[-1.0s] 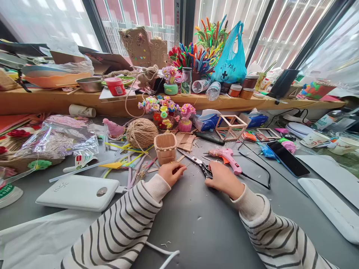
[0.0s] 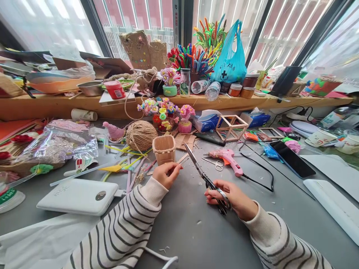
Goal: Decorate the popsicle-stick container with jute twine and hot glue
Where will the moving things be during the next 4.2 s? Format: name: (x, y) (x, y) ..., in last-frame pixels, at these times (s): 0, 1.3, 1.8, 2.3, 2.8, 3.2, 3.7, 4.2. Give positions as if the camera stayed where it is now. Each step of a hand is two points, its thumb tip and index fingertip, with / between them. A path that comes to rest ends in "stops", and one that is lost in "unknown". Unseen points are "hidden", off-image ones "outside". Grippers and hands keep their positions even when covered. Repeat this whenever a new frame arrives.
large black-handled scissors: (206, 180) (207, 187) (207, 189) (206, 189) (206, 188) (205, 187) (204, 186) (206, 191)
right hand: (207, 190)/(210, 192) (217, 207)/(209, 212) (217, 209)/(209, 215) (214, 209)/(209, 216) (209, 206)/(212, 214) (216, 206)/(207, 210) (224, 212)/(204, 209) (223, 223)/(207, 214)

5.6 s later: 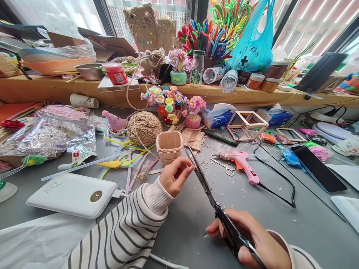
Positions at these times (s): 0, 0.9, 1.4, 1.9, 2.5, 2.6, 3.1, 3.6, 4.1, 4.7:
large black-handled scissors: (217, 206) (217, 206) (215, 204) (216, 206) (216, 207) (217, 207) (217, 209) (216, 209) (222, 196) (224, 189)
short piece of jute twine: (195, 167) hidden hidden hidden hidden hidden hidden hidden hidden (194, 174)
left hand: (194, 168)/(192, 170) (193, 168)/(191, 173) (192, 168)/(194, 170) (192, 168)/(194, 170) (192, 168)/(194, 171) (192, 168)/(194, 171) (192, 169)/(194, 170) (192, 168)/(193, 171) (191, 169)/(192, 171) (192, 175)/(193, 176)
right hand: (238, 261)/(216, 233) (228, 243)/(225, 242) (219, 240)/(227, 236) (238, 254)/(221, 242) (239, 256)/(221, 244) (236, 253)/(222, 245) (238, 256)/(227, 248) (235, 261)/(225, 251) (221, 223)/(230, 227) (221, 194)/(223, 188)

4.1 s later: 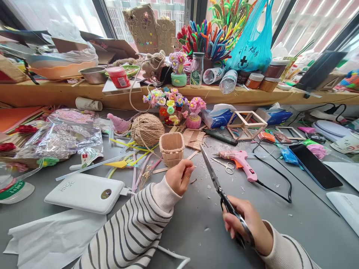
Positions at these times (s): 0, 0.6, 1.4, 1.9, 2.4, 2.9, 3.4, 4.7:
large black-handled scissors: (221, 193) (223, 186) (205, 162) (205, 162) (205, 162) (205, 162) (205, 162) hidden
short piece of jute twine: hidden (195, 173) (197, 173) (199, 174) (200, 173) (197, 174) (188, 174) (175, 157)
left hand: (192, 168)/(192, 169) (193, 173)/(194, 175) (195, 173)/(197, 173) (196, 174)/(197, 175) (194, 174)/(194, 174) (191, 175)/(191, 174) (176, 171)/(178, 170) (163, 159)/(162, 159)
right hand: (220, 217)/(229, 220) (221, 191)/(222, 185) (201, 174)/(199, 175) (202, 168)/(203, 179) (206, 166)/(212, 181) (197, 178)/(199, 168) (200, 175)/(200, 181) (188, 152)/(192, 160)

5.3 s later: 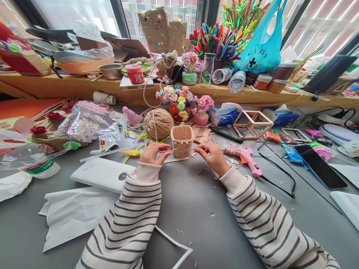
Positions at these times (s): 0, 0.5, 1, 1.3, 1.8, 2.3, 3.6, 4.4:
popsicle-stick container: (182, 141) (182, 141) (182, 141) (182, 141) (182, 141) (182, 141) (182, 142) (189, 147)
short piece of jute twine: (183, 150) (186, 158) (184, 155) (184, 149) (183, 150) (183, 150) (182, 149) (189, 147)
left hand: (171, 151)/(168, 147) (183, 158)/(185, 158) (178, 155)/(180, 156) (177, 151)/(178, 152) (173, 150)/(175, 150) (174, 149)/(175, 150) (173, 149)/(175, 150) (180, 148)/(184, 146)
right hand: (194, 148)/(195, 154) (188, 160)/(187, 158) (190, 154)/(189, 158) (189, 147)/(191, 155) (190, 146)/(190, 153) (189, 147)/(191, 156) (186, 147)/(189, 132) (193, 140)/(193, 136)

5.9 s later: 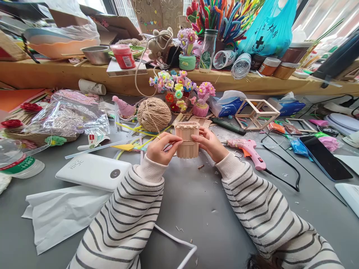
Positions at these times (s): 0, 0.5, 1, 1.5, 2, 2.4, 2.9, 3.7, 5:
left hand: (181, 142)/(181, 141) (180, 142)/(181, 141) (178, 142)/(180, 140) (178, 141)/(182, 140) (179, 141)/(183, 140) (180, 141)/(181, 138) (174, 143)/(174, 144) (179, 141)/(181, 141) (190, 140)/(183, 124)

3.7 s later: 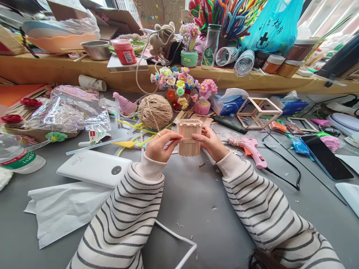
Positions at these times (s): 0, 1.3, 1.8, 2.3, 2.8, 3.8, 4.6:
popsicle-stick container: (190, 138) (188, 136) (188, 137) (187, 136) (184, 135) (180, 133) (181, 134)
left hand: (180, 138)/(183, 138) (191, 138)/(184, 122) (188, 131)/(183, 123) (188, 133)/(183, 123) (183, 130)/(176, 125) (182, 128)/(172, 125) (181, 129)/(171, 125)
right hand: (193, 134)/(193, 126) (191, 133)/(193, 124) (191, 133)/(193, 124) (190, 132)/(192, 125) (197, 133)/(194, 127) (195, 134)/(194, 137) (198, 132)/(196, 135)

